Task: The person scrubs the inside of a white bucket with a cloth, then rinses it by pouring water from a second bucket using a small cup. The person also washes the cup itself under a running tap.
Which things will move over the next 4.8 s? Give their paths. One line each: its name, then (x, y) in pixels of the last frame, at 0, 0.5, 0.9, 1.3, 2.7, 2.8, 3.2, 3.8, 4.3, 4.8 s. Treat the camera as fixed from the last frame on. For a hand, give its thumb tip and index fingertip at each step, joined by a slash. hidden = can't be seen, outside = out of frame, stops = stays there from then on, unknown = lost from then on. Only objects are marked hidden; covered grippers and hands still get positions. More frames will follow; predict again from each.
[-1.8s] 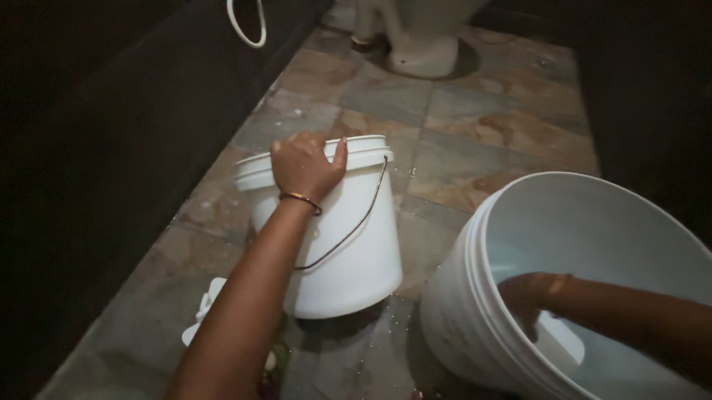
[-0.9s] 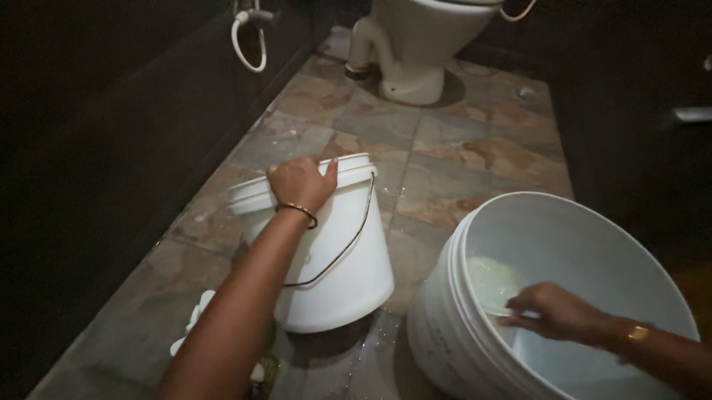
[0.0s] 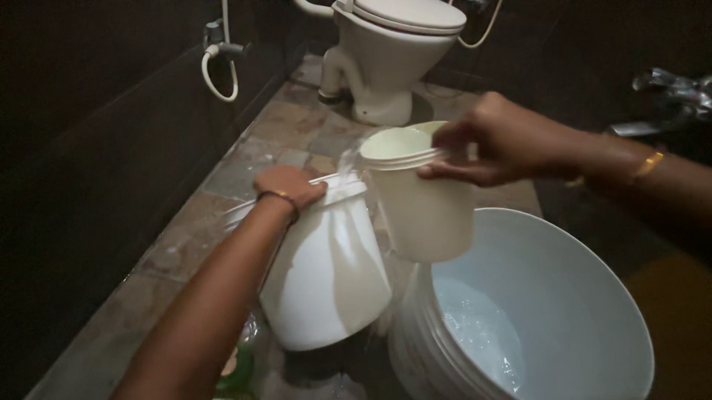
small white bucket with wire handle: (317, 261) (331, 254) (336, 258) (329, 250) (331, 255) (329, 256) (329, 251) (332, 251) (337, 254) (313, 260)
white plastic cup: (421, 194) (419, 183) (430, 191) (432, 194) (440, 194) (445, 192) (479, 217) (451, 196) (460, 222) (526, 290)
left hand: (324, 186)/(301, 185) (331, 171)/(310, 173) (362, 178)/(338, 179) (370, 192)/(351, 176) (364, 187)/(338, 186) (342, 174)/(319, 187) (309, 170)/(304, 163) (308, 178)/(329, 167) (319, 186)/(337, 170) (304, 175)/(297, 176)
right hand: (429, 174)/(449, 167) (412, 163)/(432, 153) (414, 166)/(442, 156) (413, 168)/(445, 157) (408, 169)/(440, 150) (414, 171)/(449, 154) (433, 208)/(457, 182) (436, 189)/(458, 168) (399, 219)/(430, 178) (505, 273)/(546, 265)

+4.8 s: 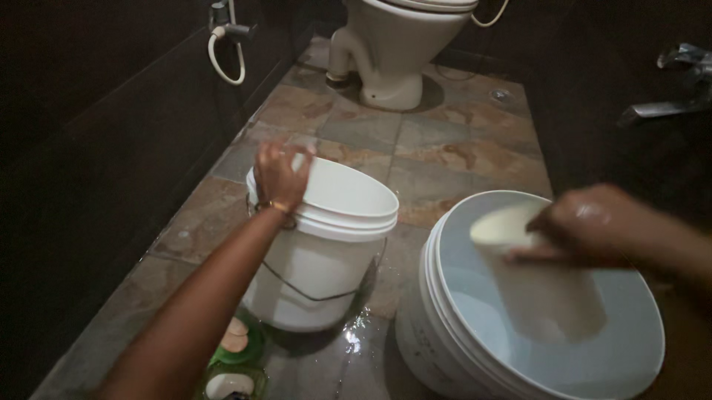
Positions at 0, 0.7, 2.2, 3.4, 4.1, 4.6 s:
small white bucket with wire handle: (320, 242) (312, 209) (292, 225) (294, 232) (305, 216) (298, 211)
white plastic cup: (536, 276) (491, 318) (415, 229) (385, 153) (504, 311) (502, 287)
left hand: (312, 157)/(305, 158) (256, 177)/(247, 213) (235, 286)/(249, 261) (234, 282)/(252, 256) (228, 235)/(250, 222) (231, 183)/(237, 220)
right hand: (515, 258)/(559, 251) (465, 310)/(493, 305) (372, 207)/(405, 175) (340, 202)/(345, 181) (491, 320)/(469, 285) (445, 335)/(437, 323)

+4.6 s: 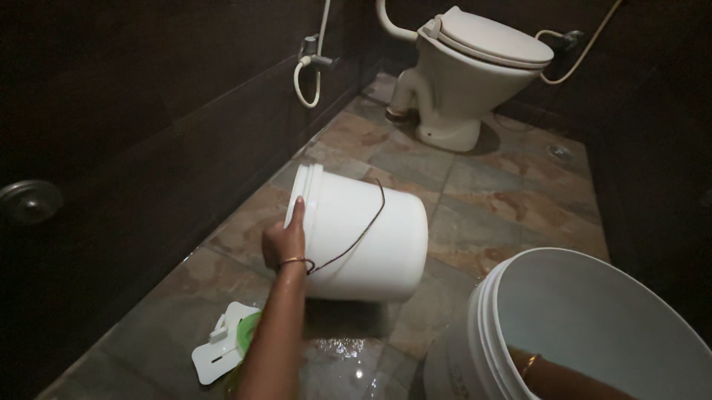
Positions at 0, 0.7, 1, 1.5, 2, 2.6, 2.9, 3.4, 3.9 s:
small white bucket with wire handle: (356, 234) (367, 255) (371, 256) (382, 252) (380, 260) (391, 250) (382, 260) (384, 251) (387, 252)
white plastic cup: (559, 350) (564, 305) (554, 251) (496, 218) (489, 216) (496, 217) (498, 209) (509, 212) (578, 233)
left hand: (303, 199)/(299, 234) (362, 188)/(337, 204) (367, 189)/(349, 193) (393, 181)/(374, 176) (409, 193)/(398, 183) (407, 186)/(385, 187) (424, 199)/(405, 187) (432, 209)/(413, 189) (430, 222)/(413, 197)
right hand: (481, 390)/(473, 376) (604, 345)/(595, 337) (592, 250)/(594, 244) (499, 201)/(511, 191) (481, 194)/(497, 187) (481, 192)/(508, 180) (480, 192)/(504, 176) (475, 187)/(498, 168) (544, 210)/(594, 201)

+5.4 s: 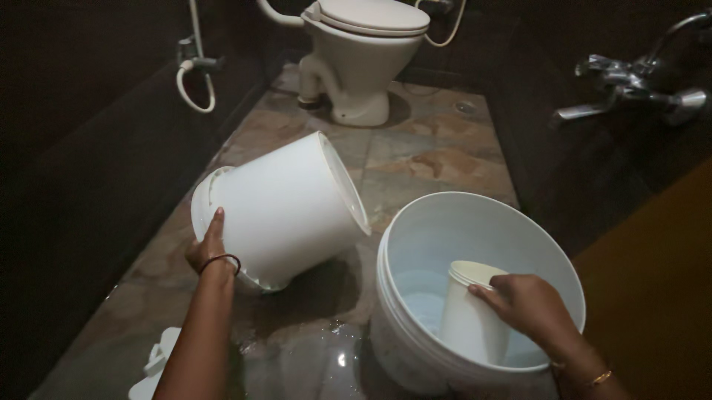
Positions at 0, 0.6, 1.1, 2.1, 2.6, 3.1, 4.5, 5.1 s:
small white bucket with wire handle: (278, 211) (357, 184) (444, 157) (500, 186) stops
large white bucket with printed label: (476, 294) (476, 294) (476, 294) (463, 281) (426, 284) (405, 245) (388, 211) (394, 217)
white plastic cup: (477, 313) (465, 311) (456, 299) (464, 313) (384, 241) stops
left hand: (221, 209)/(215, 223) (343, 173)/(318, 160) (450, 193)/(452, 176) (419, 342)/(410, 321) (430, 363)/(411, 339) (391, 298)/(381, 282) (381, 265)/(369, 255) (396, 268)/(370, 249)
right hand: (472, 288)/(489, 292) (459, 313)/(481, 313) (472, 322)/(483, 332) (471, 322)/(481, 323) (462, 274)/(466, 275) (555, 178)/(560, 165) (612, 61)/(620, 64) (582, 80)/(581, 69)

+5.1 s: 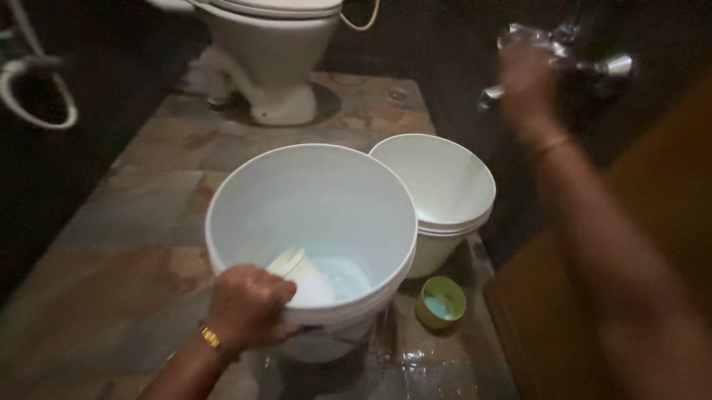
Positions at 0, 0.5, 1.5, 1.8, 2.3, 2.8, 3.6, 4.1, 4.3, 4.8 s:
large white bucket with printed label: (314, 247) (315, 247) (293, 270) (308, 237) (313, 235) (313, 235) (288, 247) (294, 244) stops
white plastic cup: (303, 278) (303, 278) (303, 278) (303, 278) (303, 278) (303, 278) (310, 300) (313, 310) (318, 304) (309, 289)
left hand: (315, 322)/(278, 303) (311, 312)/(283, 282) (299, 385)/(259, 351) (321, 332)/(285, 301) (324, 313)/(292, 286) (328, 263)/(301, 272) (323, 273)/(316, 241) (333, 305)/(328, 279) (329, 293)/(327, 283) (309, 322)/(316, 295)
right hand: (509, 62)/(507, 49) (318, 254)/(335, 257) (512, 103)/(552, 64) (540, 52)/(573, 17) (540, 49)/(553, 28) (347, 307)/(361, 290) (323, 349)/(361, 323) (526, 98)/(576, 45) (534, 74)/(577, 22) (537, 73)/(567, 39)

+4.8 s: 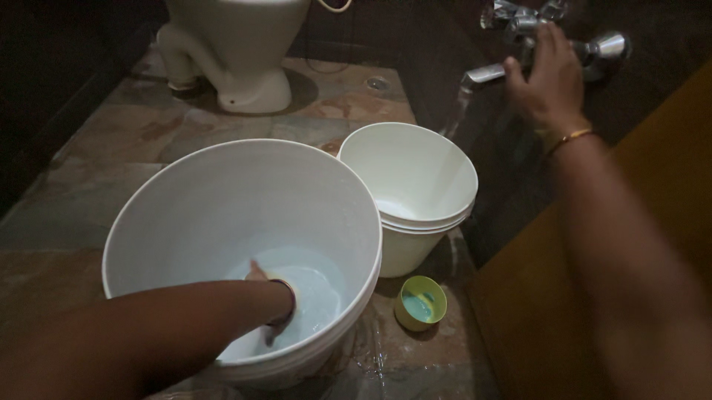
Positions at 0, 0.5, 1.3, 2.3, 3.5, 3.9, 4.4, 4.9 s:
large white bucket with printed label: (244, 262) (244, 262) (248, 238) (242, 197) stops
white plastic cup: (270, 306) (275, 300) (153, 102) (270, 345) (286, 336) (287, 350) (291, 348) (286, 345)
dark scrubbing cloth: hidden hidden outside outside (406, 290) (398, 298) (273, 325) hidden
left hand: (267, 345)/(277, 312) (297, 265)/(298, 262) (19, 69)/(76, 80) (246, 334)/(239, 336) (259, 328)/(260, 334) (262, 329)/(264, 332) (270, 318)/(262, 331) (267, 317)/(261, 331)
right hand: (514, 68)/(546, 30) (386, 249)/(365, 228) (240, 282)/(280, 270) outside (404, 316)/(413, 308) (404, 321)/(416, 304) (323, 370)/(299, 342) (299, 385)/(291, 333)

